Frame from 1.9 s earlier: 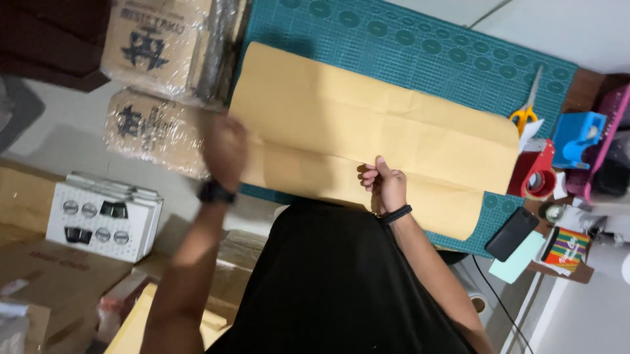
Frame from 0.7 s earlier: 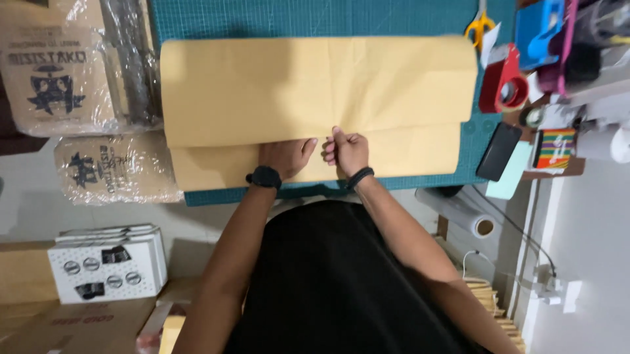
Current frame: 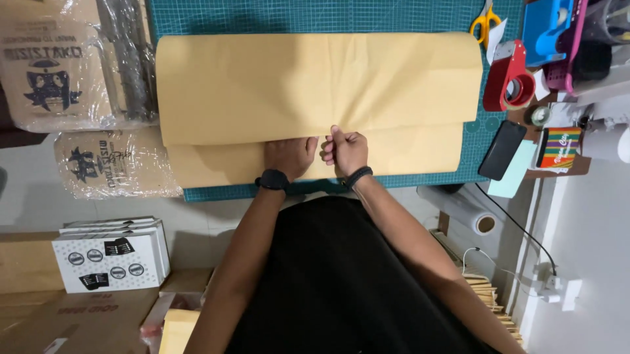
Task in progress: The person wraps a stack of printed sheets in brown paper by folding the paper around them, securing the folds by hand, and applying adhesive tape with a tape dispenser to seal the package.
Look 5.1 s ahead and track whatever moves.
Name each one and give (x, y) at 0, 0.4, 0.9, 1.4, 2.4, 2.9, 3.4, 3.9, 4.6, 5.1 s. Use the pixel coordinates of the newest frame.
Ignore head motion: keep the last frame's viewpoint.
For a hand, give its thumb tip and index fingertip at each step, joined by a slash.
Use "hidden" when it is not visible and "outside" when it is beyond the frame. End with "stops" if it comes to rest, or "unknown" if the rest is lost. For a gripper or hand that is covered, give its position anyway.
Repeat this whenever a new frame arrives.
brown paper-wrapped package: (317, 106) (317, 110) (314, 109) (322, 111) (310, 113) (302, 114) (300, 115) (302, 111) (306, 107) (307, 105)
red tape dispenser: (509, 81) (509, 81) (509, 81) (509, 81) (524, 68) (554, 78) (330, 30) (322, 124) (362, 11) outside
left hand: (316, 131)/(306, 148) (314, 144)/(305, 147) (305, 148)/(303, 149) (321, 149)/(326, 136) (315, 154)/(321, 142) (316, 150)/(325, 137) (309, 144)/(316, 133) (315, 150)/(312, 143) (313, 143)/(315, 133) (317, 145)/(318, 135)
right hand: (332, 128)/(326, 142) (331, 129)/(325, 142) (331, 129)/(324, 142) (325, 137)/(326, 153) (502, 96)/(535, 74) (596, 84)/(592, 68) (343, 30)/(353, 16) (336, 146)/(347, 126) (380, 5)/(378, 4) outside

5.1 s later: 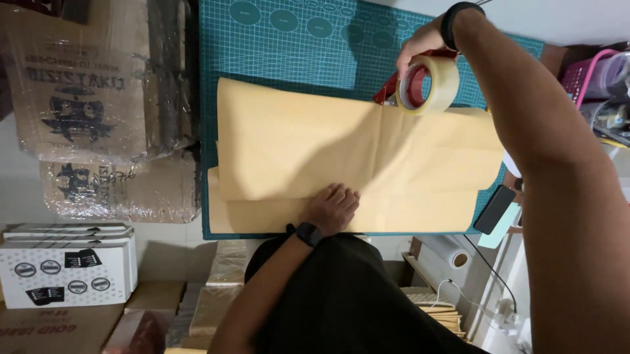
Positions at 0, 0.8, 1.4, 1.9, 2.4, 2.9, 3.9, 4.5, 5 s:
brown paper-wrapped package: (349, 165) (350, 170) (358, 175) (362, 175) (357, 177) (359, 184) (357, 172) (348, 159) (386, 164)
red tape dispenser: (421, 85) (394, 224) (399, 275) (404, 283) (385, 264) (373, 284) (397, 307) (500, 189) (502, 195)
left hand: (355, 204)/(357, 195) (347, 208)/(351, 198) (357, 227)/(370, 222) (355, 220)/(372, 210) (358, 217)/(374, 208) (364, 222)/(371, 215) (376, 225)/(401, 214) (384, 102)/(369, 106) (436, 153)/(442, 129)
right hand: (397, 80)/(411, 84) (374, 229)/(385, 209) (368, 279)/(383, 255) (374, 292)/(390, 264) (362, 275)/(377, 251) (353, 295)/(366, 273) (395, 288)/(394, 281) (475, 197)/(482, 184) (477, 154)/(460, 162)

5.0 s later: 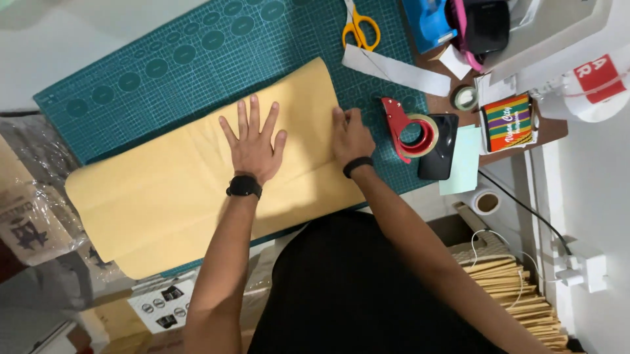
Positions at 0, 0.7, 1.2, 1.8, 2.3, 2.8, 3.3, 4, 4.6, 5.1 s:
brown paper-wrapped package: (217, 175) (217, 172) (223, 173) (229, 164) (224, 162) (229, 165) (223, 170) (206, 180) (206, 180) (201, 178)
left hand: (282, 133)/(276, 105) (323, 158)/(316, 144) (328, 166)/(315, 159) (344, 179)/(329, 156) (336, 172)/(330, 142) (340, 170)/(328, 150) (334, 173)/(322, 170) (327, 157)/(322, 159) (330, 150)/(328, 125) (327, 153)/(320, 134)
right hand: (334, 108)/(341, 119) (310, 117)/(321, 128) (338, 143)/(338, 135) (336, 180)/(341, 179) (344, 171)/(350, 170) (344, 186)/(336, 178) (332, 108)/(333, 76) (307, 124)/(294, 108) (304, 89)/(301, 94) (303, 115)/(296, 88)

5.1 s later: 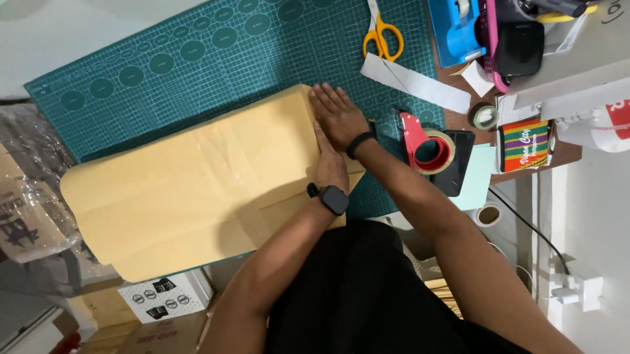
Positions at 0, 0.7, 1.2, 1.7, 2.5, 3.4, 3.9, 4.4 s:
brown paper-wrapped package: (207, 185) (216, 178) (228, 175) (226, 177) (236, 181) (231, 180) (222, 176) (204, 177)
red tape dispenser: (425, 146) (425, 146) (425, 146) (425, 146) (425, 146) (425, 146) (420, 136) (344, 77)
left hand: (340, 166)/(333, 145) (331, 160)/(324, 146) (332, 176)/(329, 146) (336, 182)/(330, 141) (332, 156)/(335, 141) (321, 150)/(318, 143) (330, 146)/(319, 145) (333, 151)/(327, 150)
right hand: (315, 121)/(311, 94) (345, 176)/(353, 165) (351, 173)/(358, 171) (342, 180)/(344, 176) (325, 207)/(332, 183) (332, 203)/(335, 187) (412, 155)/(420, 135) (340, 72)/(325, 55)

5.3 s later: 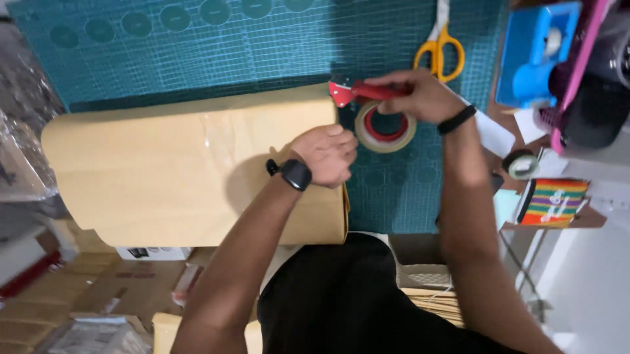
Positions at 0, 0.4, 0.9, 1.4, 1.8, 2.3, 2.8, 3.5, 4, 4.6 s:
brown paper-wrapped package: (202, 169) (222, 161) (231, 152) (227, 156) (223, 149) (234, 145) (233, 148) (231, 152) (245, 177) (234, 166)
red tape dispenser: (377, 115) (385, 191) (371, 207) (370, 244) (345, 248) (298, 258) (324, 267) (297, 271) (350, 303) (376, 297)
left hand: (339, 146)/(339, 155) (339, 163)/(333, 153) (344, 158)/(339, 150) (336, 154)/(335, 149) (338, 157)/(336, 147) (341, 235)/(333, 215) (315, 251)/(314, 233) (314, 254)/(313, 235) (345, 279)/(344, 260) (371, 277)/(377, 268)
right hand: (378, 108)/(367, 82) (384, 192)/(380, 161) (373, 209)/(365, 182) (374, 247)/(364, 221) (347, 247)/(356, 227) (300, 258)/(316, 240) (329, 262)/(325, 237) (298, 262)/(296, 242) (334, 309)/(359, 299) (363, 310)/(376, 304)

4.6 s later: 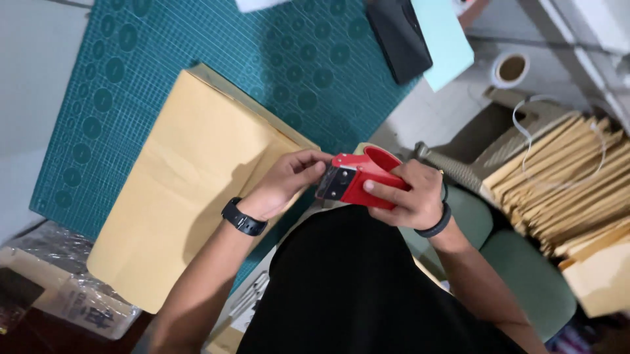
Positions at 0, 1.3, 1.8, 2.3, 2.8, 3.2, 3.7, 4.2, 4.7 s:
red tape dispenser: (362, 179) (246, 27) (256, 87) (342, 150) (363, 196) (372, 203) (349, 158) (264, 37) (266, 77)
left hand: (328, 162)/(339, 155) (143, 89)/(144, 88) (166, 95)/(138, 70) (288, 141)/(281, 139) (332, 184)/(320, 180) (339, 189)/(336, 175) (308, 137)/(311, 132) (158, 65)/(161, 86) (184, 112)/(170, 125)
right hand: (369, 202)/(368, 185) (241, 23)/(224, 13) (256, 80)/(238, 67) (344, 153)/(326, 138) (359, 191)/(342, 181) (370, 214)/(360, 188) (358, 182)/(351, 153) (266, 38)/(245, 17) (264, 78)/(253, 64)

